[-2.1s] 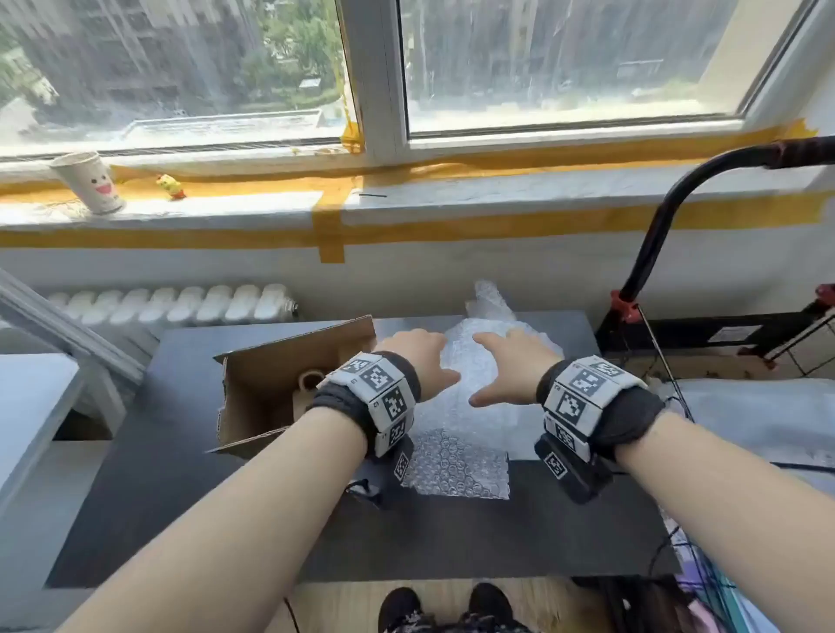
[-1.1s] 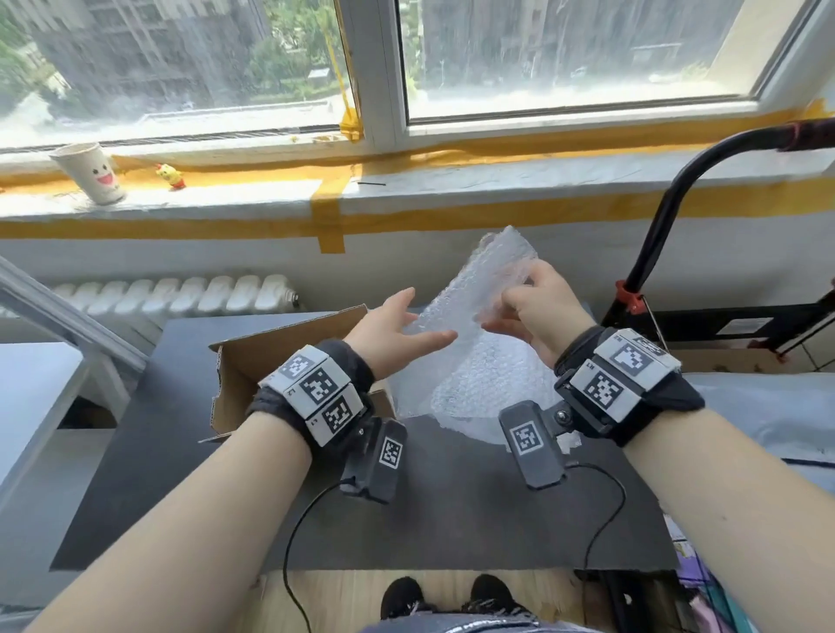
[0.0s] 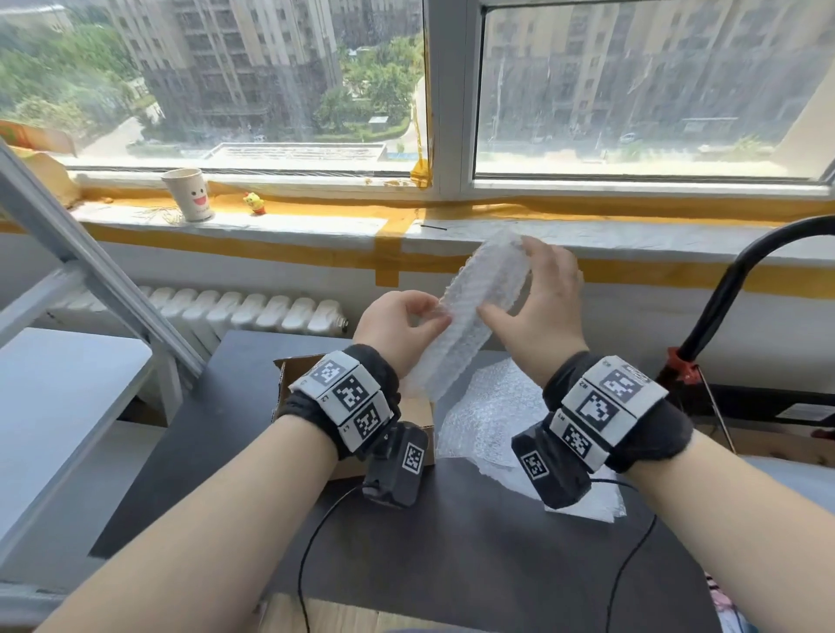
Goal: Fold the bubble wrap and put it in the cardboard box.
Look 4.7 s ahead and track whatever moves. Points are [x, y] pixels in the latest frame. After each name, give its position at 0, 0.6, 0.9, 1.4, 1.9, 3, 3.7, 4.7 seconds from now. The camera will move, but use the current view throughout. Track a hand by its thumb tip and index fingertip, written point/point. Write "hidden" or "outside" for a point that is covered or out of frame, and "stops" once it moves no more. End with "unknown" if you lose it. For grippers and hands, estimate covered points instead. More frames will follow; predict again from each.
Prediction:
small bubble wrap sheet: [470, 311] [456, 317] [453, 323] [428, 333] [366, 340] [347, 396] [394, 370] [402, 381]
left hand: [451, 311]/[446, 308] [455, 319]/[449, 313] [444, 333]/[435, 306] [411, 323]/[414, 330] [356, 339]/[351, 324] [340, 442]/[301, 394] [360, 430]/[313, 352] [344, 441]/[297, 355]
right hand: [481, 300]/[518, 232] [465, 329]/[460, 305] [457, 331]/[457, 319] [423, 343]/[443, 318] [371, 359]/[374, 346] [386, 395]/[369, 385] [425, 377]/[418, 366] [378, 423]/[396, 400]

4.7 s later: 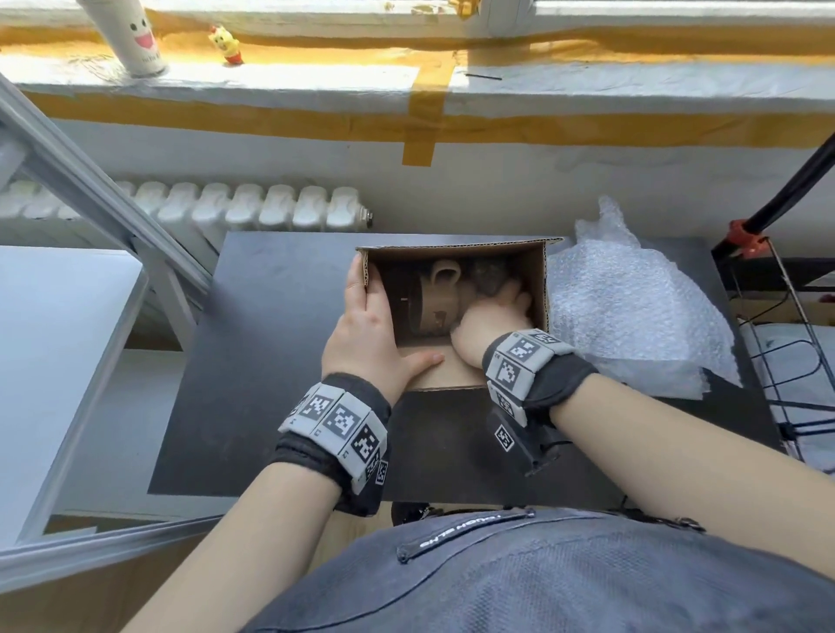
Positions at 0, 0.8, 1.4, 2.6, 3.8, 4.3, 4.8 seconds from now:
rectangular bubble wrap sheet: [629, 303] [629, 303] [629, 303] outside outside outside outside
left hand: [443, 350]/[366, 253] [440, 335]/[371, 239] [448, 278]/[422, 240] [690, 280]/[647, 252] [662, 233]/[696, 198] [689, 191]/[650, 211] [613, 198]/[630, 174]
right hand: [463, 326]/[472, 299] [458, 313]/[470, 308] [515, 281]/[496, 281] [787, 259]/[763, 233] [744, 199]/[722, 166] [686, 209]/[685, 177] [676, 203]/[697, 174]

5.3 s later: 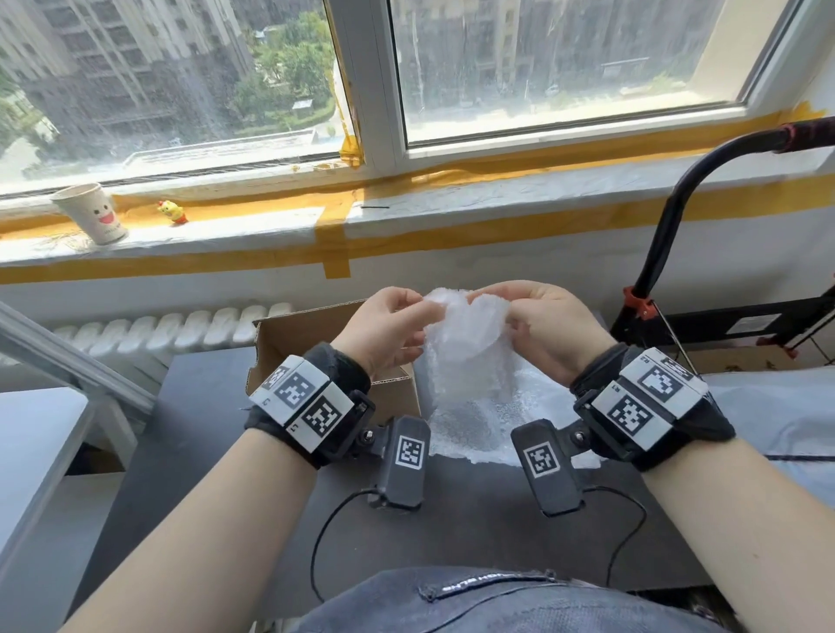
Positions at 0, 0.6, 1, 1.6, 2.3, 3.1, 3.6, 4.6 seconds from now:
rectangular bubble wrap sheet: [467, 346] [467, 324] [446, 325] [336, 322] [268, 364] [281, 394] [294, 393] [287, 394]
left hand: [448, 305]/[433, 306] [456, 323]/[455, 318] [425, 325]/[431, 301] [340, 359]/[315, 304] [270, 402]/[261, 372] [269, 426]/[245, 409] [267, 423]/[245, 407] [266, 417]/[247, 406]
right hand: [492, 316]/[469, 305] [480, 323]/[483, 294] [458, 310]/[456, 300] [350, 325]/[346, 284] [278, 349]/[258, 326] [269, 359]/[280, 357] [308, 375]/[319, 376] [280, 379]/[279, 384]

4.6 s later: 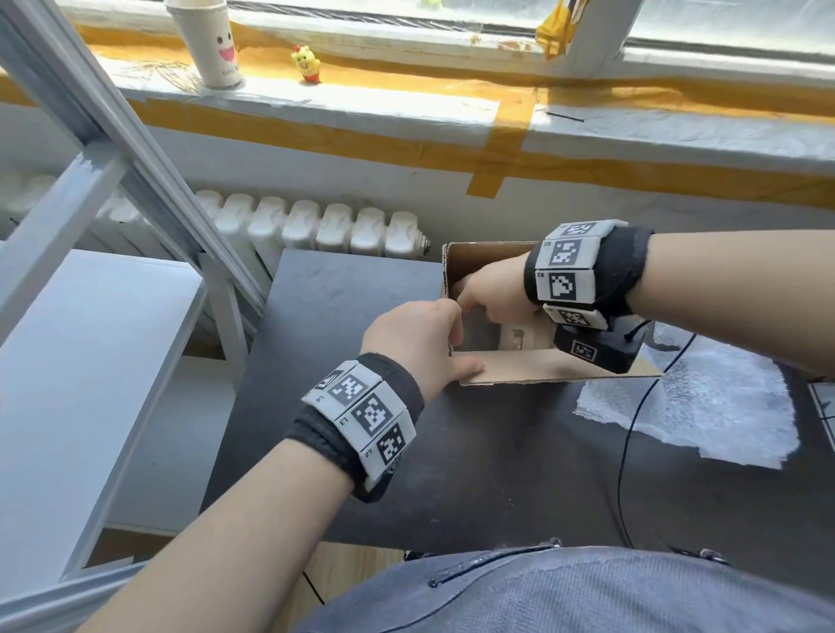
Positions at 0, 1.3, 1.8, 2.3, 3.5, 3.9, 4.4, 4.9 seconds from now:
large ragged bubble wrap sheet: [698, 398] [698, 398] [698, 398] [698, 398] [738, 387] [765, 381] [813, 389] [786, 408]
left hand: [484, 356]/[456, 338] [484, 351]/[455, 335] [493, 340]/[470, 326] [635, 311]/[608, 294] [733, 401]/[735, 411] [783, 378]/[790, 370] outside/[783, 368] [763, 323]/[749, 335]

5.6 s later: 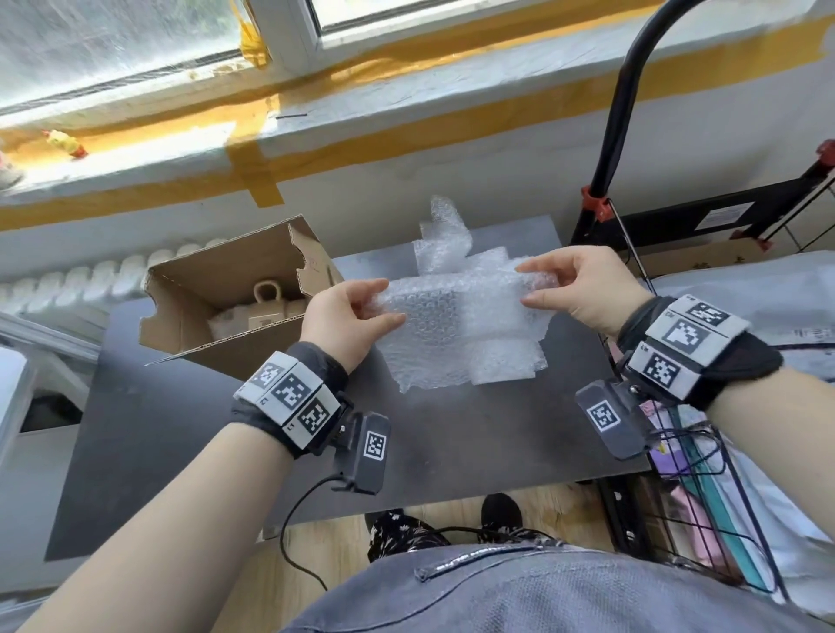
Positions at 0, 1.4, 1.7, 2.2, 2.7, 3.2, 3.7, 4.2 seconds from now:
large ragged bubble wrap sheet: [459, 320] [467, 319] [459, 291] [419, 258] [246, 244] [269, 306] [271, 306] [291, 314]
left hand: [402, 309]/[385, 275] [413, 323]/[400, 291] [393, 286]/[380, 280] [347, 276]/[314, 228] [139, 278]/[156, 254] [189, 312]/[194, 310] [256, 383]/[234, 356] [274, 377]/[245, 322]
right hand: [520, 296]/[517, 268] [523, 312]/[515, 280] [518, 266]/[521, 260] [487, 208]/[493, 198] [253, 218]/[266, 177] [270, 279]/[275, 283] [244, 315]/[259, 313] [264, 321]/[294, 303]

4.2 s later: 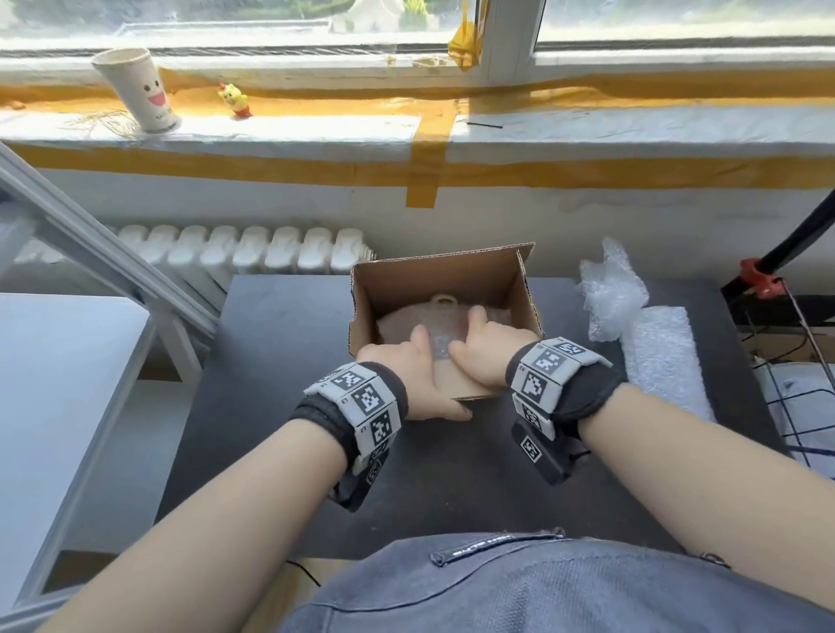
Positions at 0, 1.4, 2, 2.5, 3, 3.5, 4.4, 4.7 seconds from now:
crumpled bubble wrap strip: [611, 290] [611, 290] [611, 290] [617, 278] [661, 289] [733, 281] [723, 333] [700, 331]
left hand: [475, 409]/[422, 335] [469, 413]/[421, 337] [562, 321]/[542, 281] [620, 305]/[620, 285] [669, 313]/[639, 230] [691, 288]/[671, 291] [640, 340]/[717, 334] [618, 335]/[713, 343]
right hand: [456, 341]/[473, 324] [464, 333]/[470, 331] [604, 298]/[581, 292] [598, 335]/[593, 323] [717, 293]/[741, 264] [794, 278]/[813, 272] [825, 335]/outside [808, 287]/[789, 296]

